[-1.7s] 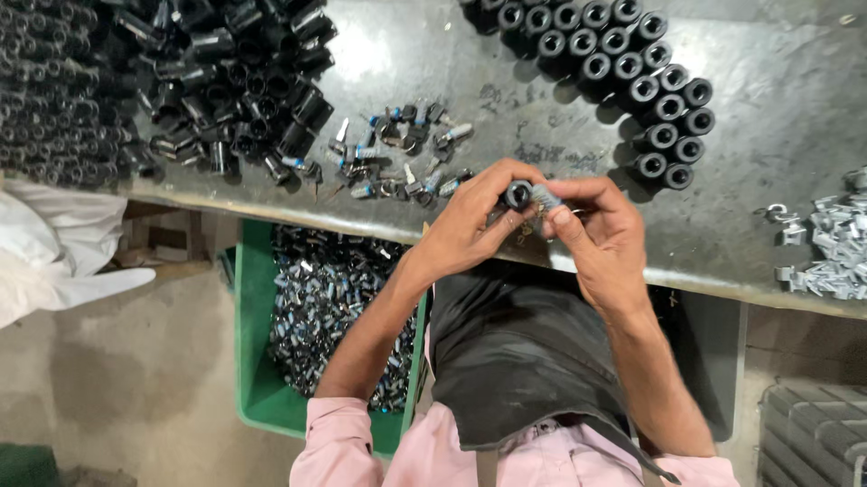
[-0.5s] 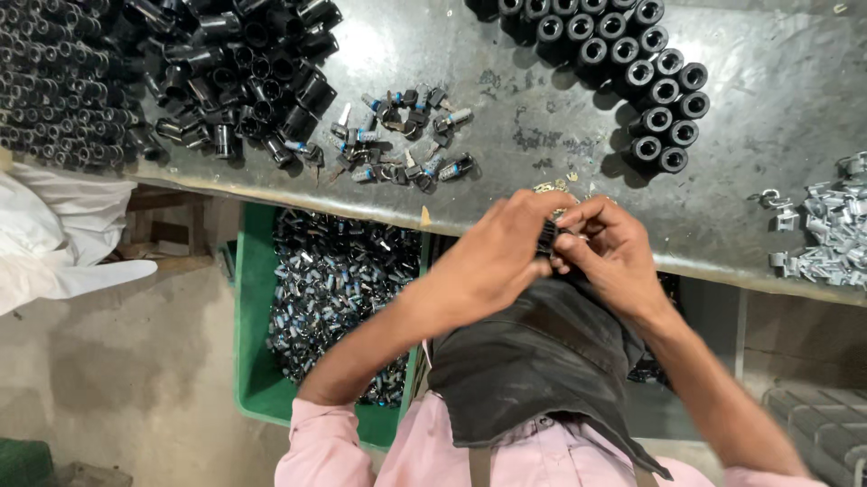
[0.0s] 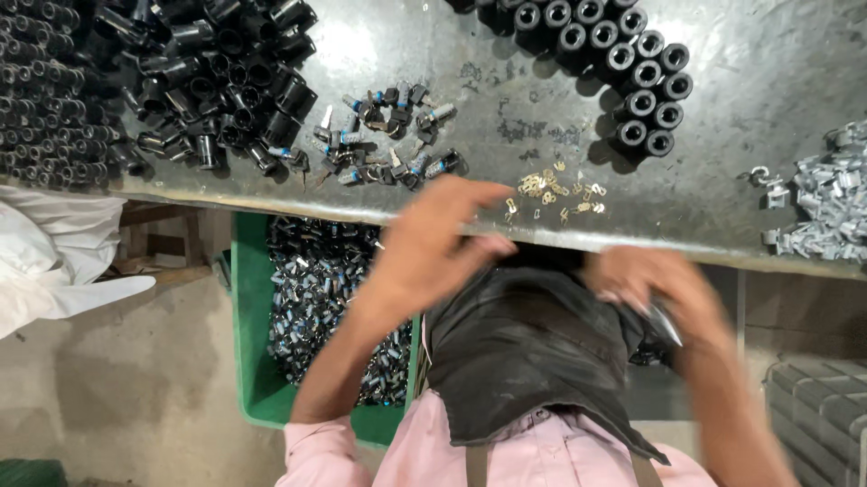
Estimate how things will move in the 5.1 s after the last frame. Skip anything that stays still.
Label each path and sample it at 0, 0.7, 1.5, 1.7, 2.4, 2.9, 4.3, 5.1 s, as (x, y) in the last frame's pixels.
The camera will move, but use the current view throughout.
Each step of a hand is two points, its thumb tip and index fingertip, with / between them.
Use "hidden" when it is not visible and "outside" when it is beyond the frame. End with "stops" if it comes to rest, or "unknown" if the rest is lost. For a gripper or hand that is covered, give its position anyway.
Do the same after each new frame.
grey and blue lock core with keys: (440, 165) (412, 158) (479, 193) (442, 231) (498, 217) (528, 220) (573, 217) (556, 226)
black cylindrical lock housing: (631, 134) (631, 134) (631, 134) (631, 134) (631, 134) (631, 134) (555, 212) hidden
left hand: (497, 245)/(494, 201) (414, 173)/(403, 153) (469, 196)/(479, 174) (447, 194)/(461, 194) (493, 221)/(499, 200) (518, 230)/(520, 214) (545, 214)/(568, 196) (518, 242)/(535, 209)
right hand: (620, 271)/(618, 290) (515, 250)/(509, 230) (552, 203)/(542, 189) (523, 249)/(526, 213) (532, 249)/(536, 238) (544, 227)/(552, 220) (575, 238)/(577, 220) (542, 243)/(542, 234)

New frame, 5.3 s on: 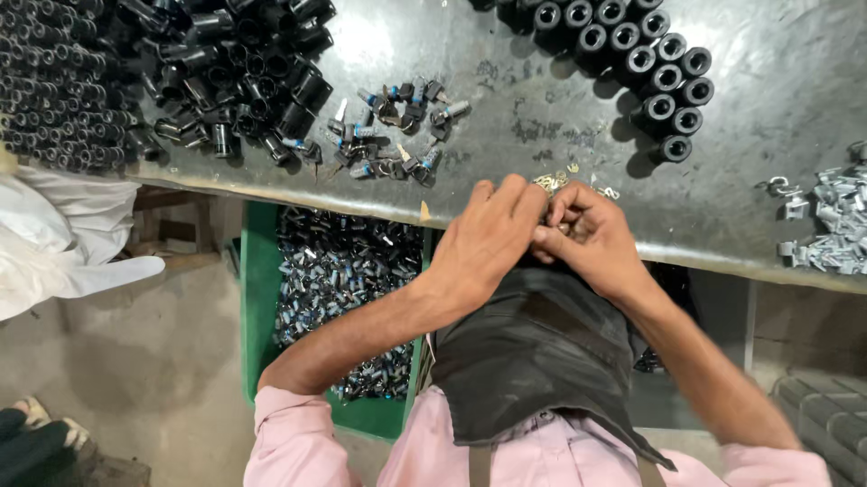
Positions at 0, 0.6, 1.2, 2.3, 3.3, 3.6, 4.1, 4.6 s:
grey and blue lock core with keys: (454, 110) (454, 110) (454, 110) (521, 198) (531, 192) (533, 189) (531, 189) (582, 166)
left hand: (520, 233)/(530, 211) (516, 252)/(542, 205) (474, 161)/(472, 145) (508, 195)/(520, 191) (519, 194)/(533, 188) (520, 199)/(531, 187) (524, 202)/(531, 190) outside
right hand: (532, 234)/(545, 221) (542, 227)/(534, 216) (672, 303)/(652, 309) (552, 211)/(550, 198) (562, 199)/(560, 187) (551, 194)/(561, 186) (543, 196)/(556, 182) (588, 171)/(568, 163)

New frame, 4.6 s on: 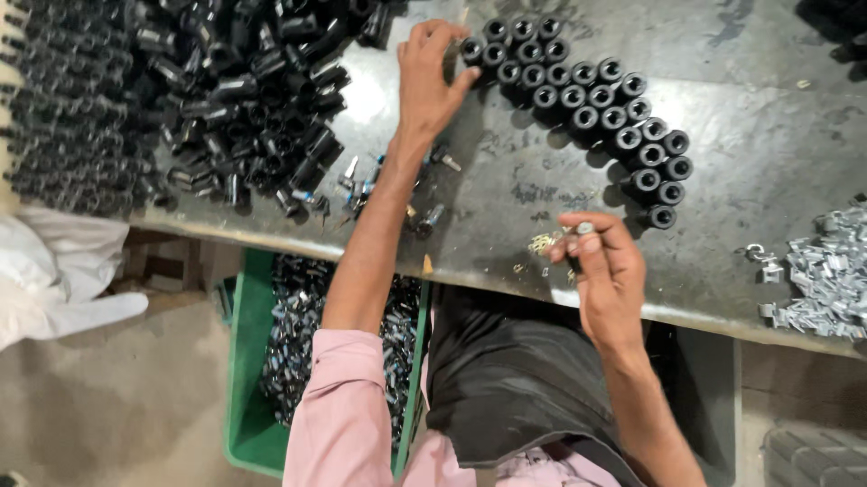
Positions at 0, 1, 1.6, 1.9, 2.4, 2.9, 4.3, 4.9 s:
grey and blue lock core with keys: (583, 233) (555, 274) (552, 280) (564, 296) (540, 257) (564, 236) (672, 350) hidden
black cylindrical lock housing: (470, 50) (536, 261) (540, 280) (542, 288) (525, 258) hidden (488, 257) (525, 264)
black cylindrical lock housing: (585, 118) (585, 118) (585, 118) (585, 118) (585, 118) (585, 118) (650, 347) hidden
left hand: (475, 68)/(458, 22) (521, 264)/(537, 239) (519, 276)/(534, 247) (520, 284)/(537, 265) (530, 266)/(533, 241) (530, 251)/(526, 226) (553, 320)/(591, 285) (514, 266)/(516, 238)
right hand: (588, 237)/(568, 227) (536, 273)/(546, 258) (537, 285)/(542, 267) (549, 291)/(550, 274) (546, 256)/(539, 242) (581, 240)/(569, 229) (666, 343)/(674, 316) (551, 262)/(545, 248)

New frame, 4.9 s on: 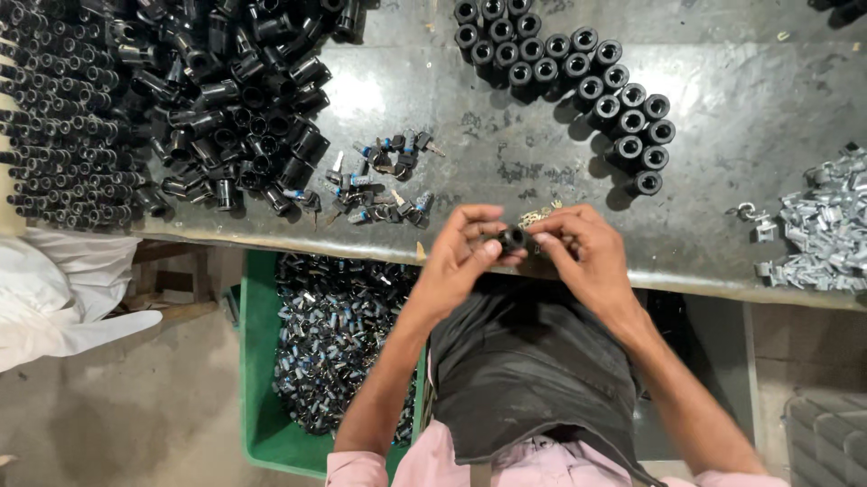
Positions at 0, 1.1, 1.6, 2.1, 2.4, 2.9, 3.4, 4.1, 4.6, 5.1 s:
black cylindrical lock housing: (512, 239) (515, 233) (515, 242) (517, 254) (518, 253) (501, 185) (501, 185) (501, 185) (512, 203) (547, 236)
grey and blue lock core with keys: (423, 203) (423, 203) (423, 203) (423, 203) (423, 203) (445, 212) (469, 222) (534, 246) (556, 217) (572, 253)
left hand: (502, 244)/(502, 215) (505, 248)/(523, 213) (503, 258)/(527, 226) (513, 268)/(532, 240) (513, 267)/(527, 235) (446, 192)/(430, 171) (468, 229)/(469, 217) (528, 258)/(521, 243) (517, 212)/(520, 181) (524, 242)/(539, 224)
right hand: (541, 237)/(534, 223) (539, 238)/(529, 224) (535, 252)/(530, 238) (532, 266)/(533, 251) (536, 269)/(536, 241) (490, 262)/(513, 213) (520, 261)/(520, 250) (542, 247)/(539, 237) (569, 229)/(552, 205) (549, 251)/(553, 244)

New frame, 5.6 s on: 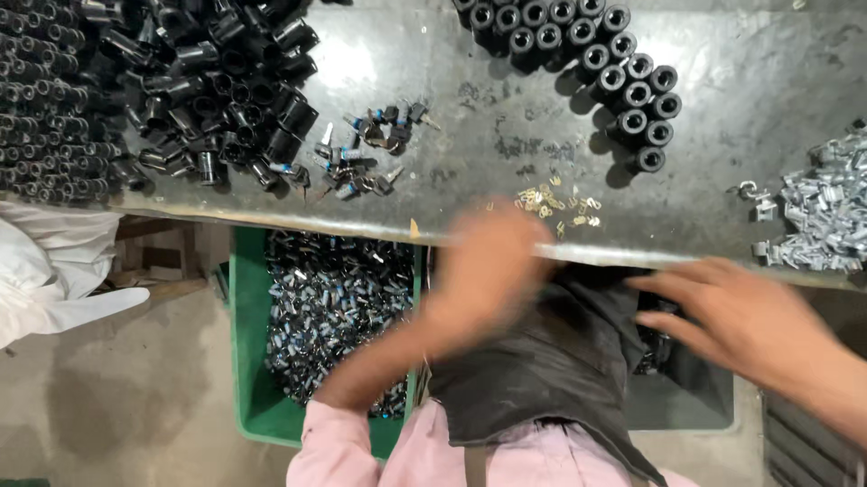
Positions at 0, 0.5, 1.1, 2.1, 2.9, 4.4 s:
black cylindrical lock housing: (522, 41) (522, 41) (522, 41) (553, 145) hidden (543, 230)
grey and blue lock core with keys: hidden hidden (488, 185) (584, 176) (572, 224) (564, 229)
grey and blue lock core with keys: (402, 116) (428, 147) (419, 124) stops
left hand: (521, 265)/(514, 261) (428, 161)/(425, 146) (475, 193)/(482, 186) (541, 169)/(549, 129) (538, 209)/(560, 182) (558, 246)/(563, 215)
right hand: (638, 323)/(637, 276) (496, 259)/(497, 239) (504, 188)/(514, 180) (591, 175)/(579, 149) (550, 221)/(555, 202) (576, 229)/(579, 204)

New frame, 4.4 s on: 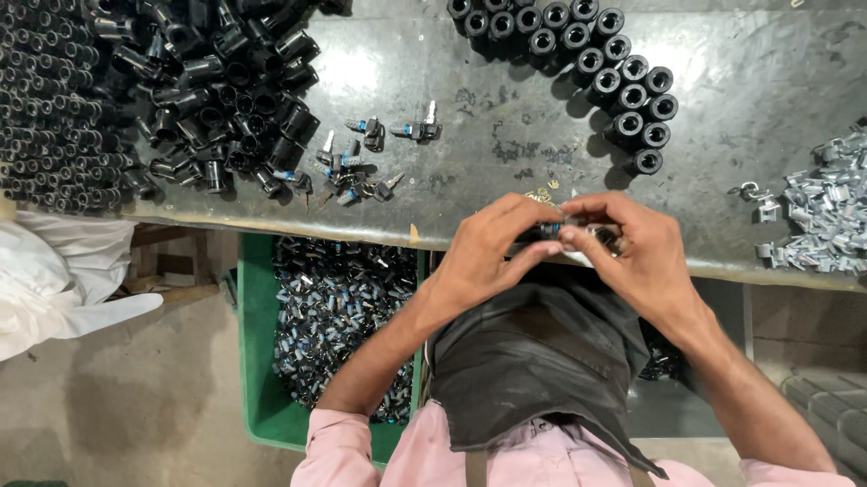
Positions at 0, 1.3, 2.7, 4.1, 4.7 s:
black cylindrical lock housing: (530, 234) (521, 242) (492, 247) (520, 222) hidden
grey and blue lock core with keys: (555, 231) (548, 236) (496, 213) (532, 226) (590, 246)
left hand: (549, 249)/(553, 217) (545, 250)/(544, 224) (492, 206)/(494, 200) (515, 230)/(538, 204) (568, 270)/(580, 202)
right hand: (567, 231)/(569, 206) (569, 234)/(557, 221) (534, 225)/(540, 214) (541, 242)/(541, 214) (577, 257)/(578, 235)

